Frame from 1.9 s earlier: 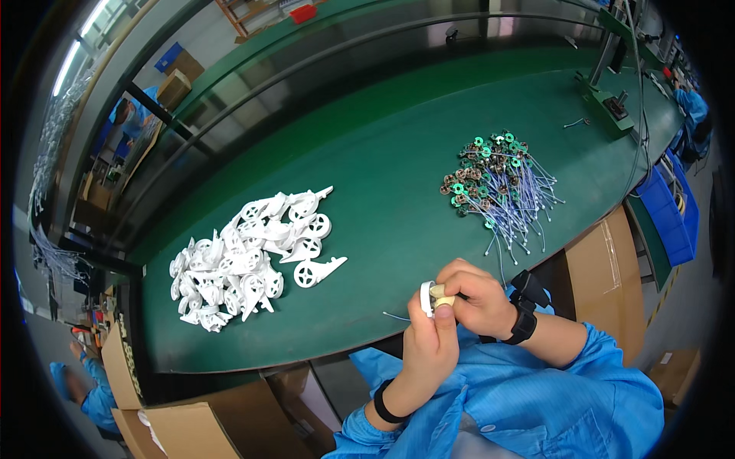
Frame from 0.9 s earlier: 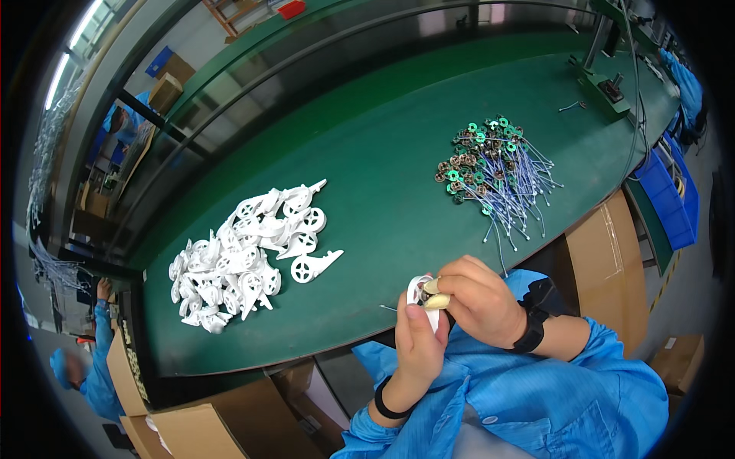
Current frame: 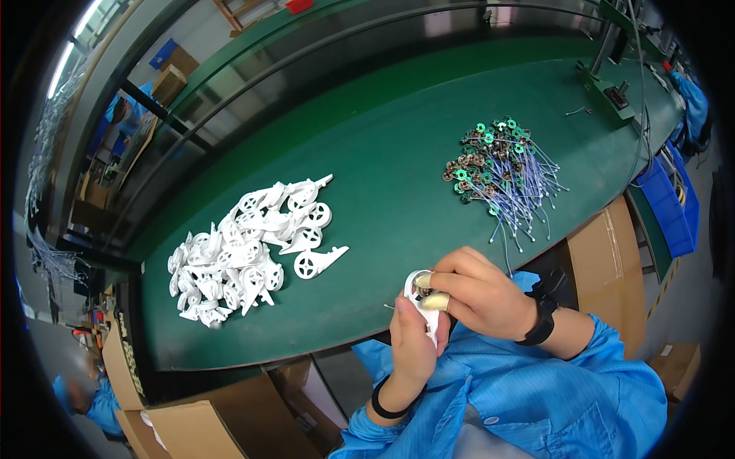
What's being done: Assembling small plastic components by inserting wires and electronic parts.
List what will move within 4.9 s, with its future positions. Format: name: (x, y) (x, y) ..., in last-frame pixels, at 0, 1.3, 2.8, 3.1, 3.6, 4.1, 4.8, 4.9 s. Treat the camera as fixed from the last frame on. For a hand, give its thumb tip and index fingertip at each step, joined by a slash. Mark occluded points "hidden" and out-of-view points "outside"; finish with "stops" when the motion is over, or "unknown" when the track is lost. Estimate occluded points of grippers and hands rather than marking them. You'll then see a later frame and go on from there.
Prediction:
white plastic housing with wired board: (421, 297) (501, 37) stops
white plastic housing: (316, 263) (316, 262) (371, 299) (426, 278) (436, 281) (444, 277) (429, 294) (434, 291)
small round circuit board with blue wire: hidden hidden (529, 129) (517, 188) (497, 234) (466, 266) (449, 287) (446, 288)
left hand: (388, 296)/(438, 284) (321, 280)/(308, 264) (381, 315)/(361, 274) (418, 290)/(432, 264) (412, 284)/(440, 258) (444, 292)/(430, 259) (420, 308)/(423, 272) (431, 311)/(427, 274)
right hand: (443, 296)/(430, 284) (527, 129)/(511, 127) (539, 141)/(534, 120) (528, 221)/(513, 172) (487, 264)/(500, 223) (457, 290)/(470, 253) (460, 302)/(455, 276) (452, 301)/(452, 279)

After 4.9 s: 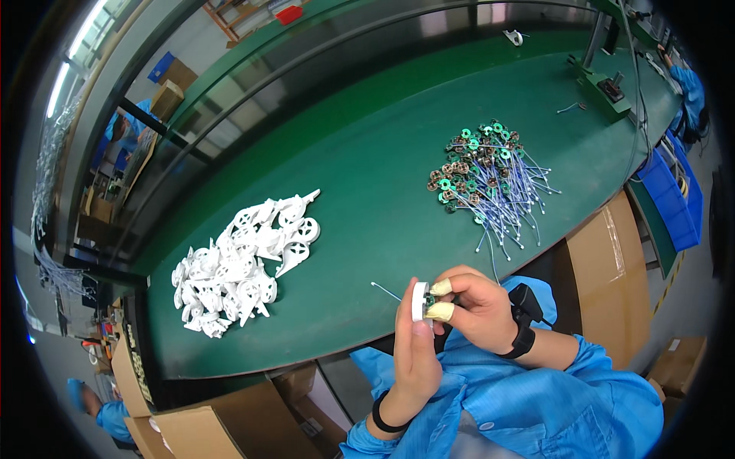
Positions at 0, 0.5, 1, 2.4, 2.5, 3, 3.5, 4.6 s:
white plastic housing: (419, 302) (426, 298) (423, 304) (322, 307) (304, 313) (347, 99) (405, 74) (405, 74)
white plastic housing: (293, 256) (293, 256) (293, 256) (293, 256) (293, 256) (293, 256) (310, 257) (423, 273)
small round circuit board with blue wire: (430, 299) (435, 297) (430, 303) (349, 299) (332, 300) (371, 97) hidden (492, 55)
small round circuit board with blue wire: hidden hidden hidden hidden hidden hidden (471, 136) (555, 196)
left hand: (415, 322)/(413, 284) (432, 318)/(419, 282) (445, 319)/(419, 288) (390, 295)/(407, 278) (377, 293)/(405, 282) (298, 277)/(284, 261) (307, 267)/(295, 255) (395, 265)/(426, 244)
right hand: (436, 312)/(435, 290) (444, 303)/(437, 288) (440, 306)/(434, 296) (407, 286)/(405, 271) (385, 294)/(384, 262) (486, 111)/(485, 100) (482, 140)/(476, 129) (557, 208)/(554, 163)

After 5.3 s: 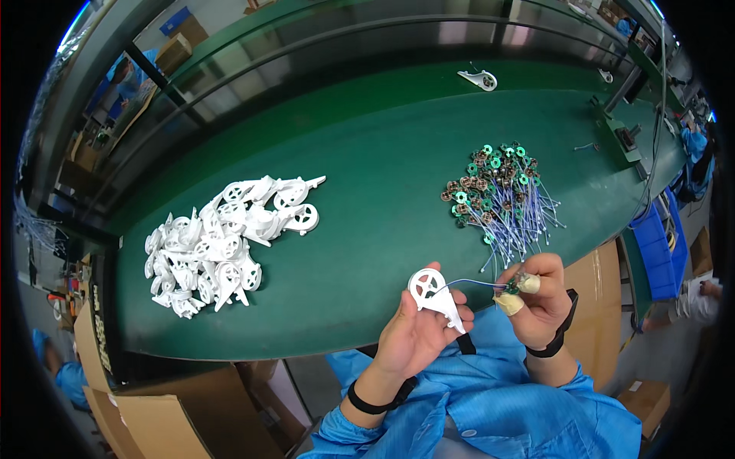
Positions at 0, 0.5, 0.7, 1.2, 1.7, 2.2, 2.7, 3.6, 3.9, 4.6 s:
white plastic housing: (433, 294) (434, 295) (442, 303) (441, 318) (444, 315) (435, 316) (418, 319) (396, 328) (355, 334) (396, 62)
small round circuit board with blue wire: (512, 287) (507, 312) (475, 309) (451, 318) (453, 317) (436, 310) (420, 314) (401, 320) (354, 327) (402, 65)
left hand: (399, 292)/(436, 264) (402, 295)/(432, 266) (431, 311)/(426, 272) (437, 334)/(432, 286) (443, 326)/(436, 293) (412, 305)/(437, 298) (380, 303)/(435, 299) (351, 310)/(384, 299) (310, 308)/(362, 313) (348, 327)/(353, 314)
right hand: (497, 300)/(517, 283) (491, 318)/(504, 307) (465, 319)/(478, 295) (456, 322)/(453, 312) (455, 311)/(453, 309) (445, 312)/(442, 302) (438, 320)/(433, 298) (387, 320)/(386, 311) (348, 317)/(349, 299) (491, 183)/(443, 197)

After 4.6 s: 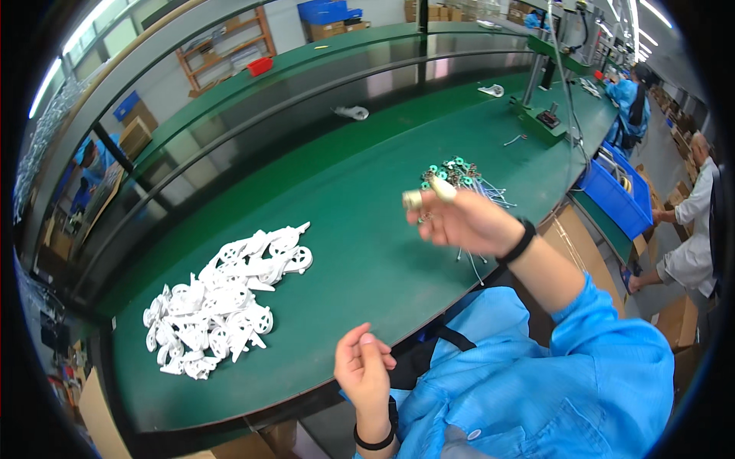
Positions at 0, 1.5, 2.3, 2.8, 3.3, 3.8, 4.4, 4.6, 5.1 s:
left hand: (364, 336)/(364, 325) (450, 312)/(445, 305) (438, 314)/(438, 308) (438, 319)/(434, 315) (452, 321)/(442, 296) (450, 322)/(439, 301) (444, 330)/(440, 322) (444, 332)/(440, 328) (446, 326)/(436, 321)
right hand: (441, 180)/(410, 204) (488, 337)/(462, 298) (492, 260)/(437, 312) (488, 264)/(439, 314) (475, 341)/(447, 314) (491, 335)/(447, 312) (478, 339)/(453, 312) (478, 338)/(454, 318) (496, 330)/(460, 311)

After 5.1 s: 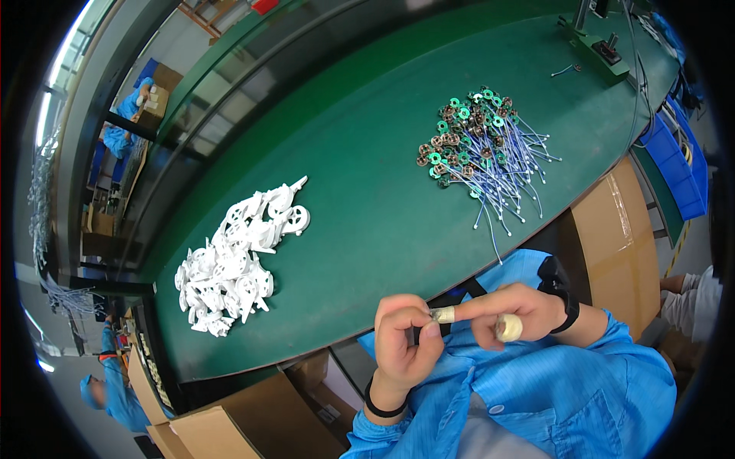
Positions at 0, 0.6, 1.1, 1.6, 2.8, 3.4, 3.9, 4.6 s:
left hand: (436, 321)/(424, 316) (434, 313)/(430, 304) (433, 308)/(427, 301) (442, 305)/(433, 302) (442, 302)/(442, 284) (452, 309)/(448, 286) (460, 299)/(456, 283) (442, 297)/(440, 286)
right hand: (488, 345)/(449, 314) (472, 334)/(445, 306) (484, 322)/(442, 298) (484, 299)/(447, 300) (486, 251)/(435, 298) (490, 262)/(439, 302) (484, 294)/(455, 293) (468, 302)/(443, 295)

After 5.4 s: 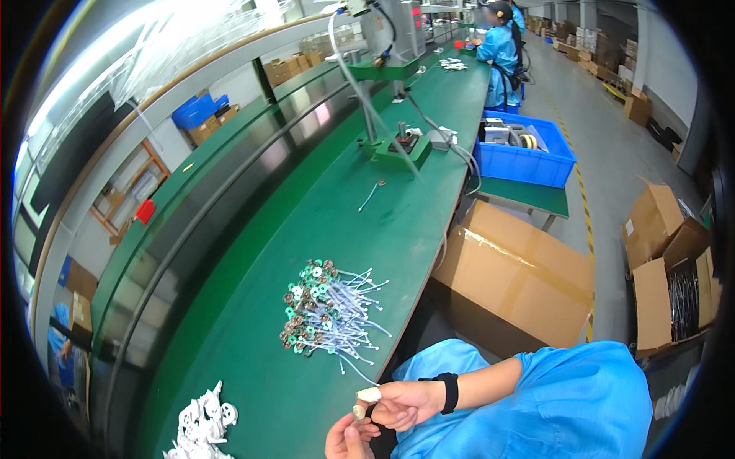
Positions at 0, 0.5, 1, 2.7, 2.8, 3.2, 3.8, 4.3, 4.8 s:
small round circuit board with blue wire: hidden hidden hidden hidden hidden hidden (288, 336) (331, 280) (356, 345)
left hand: (356, 427)/(353, 415) (376, 425)/(375, 418) (376, 431)/(372, 428) (326, 429)/(331, 417) (323, 431)/(329, 418) (281, 438)/(287, 424) (222, 406)/(210, 395) (227, 403)/(222, 402) (241, 399)/(229, 375)
right hand: (363, 395)/(360, 417) (371, 408)/(383, 418) (367, 418)/(379, 428) (347, 408)/(329, 434) (344, 411)/(327, 436) (320, 408)/(314, 409) (308, 335)/(295, 334) (337, 286)/(328, 275) (361, 349)/(353, 340)

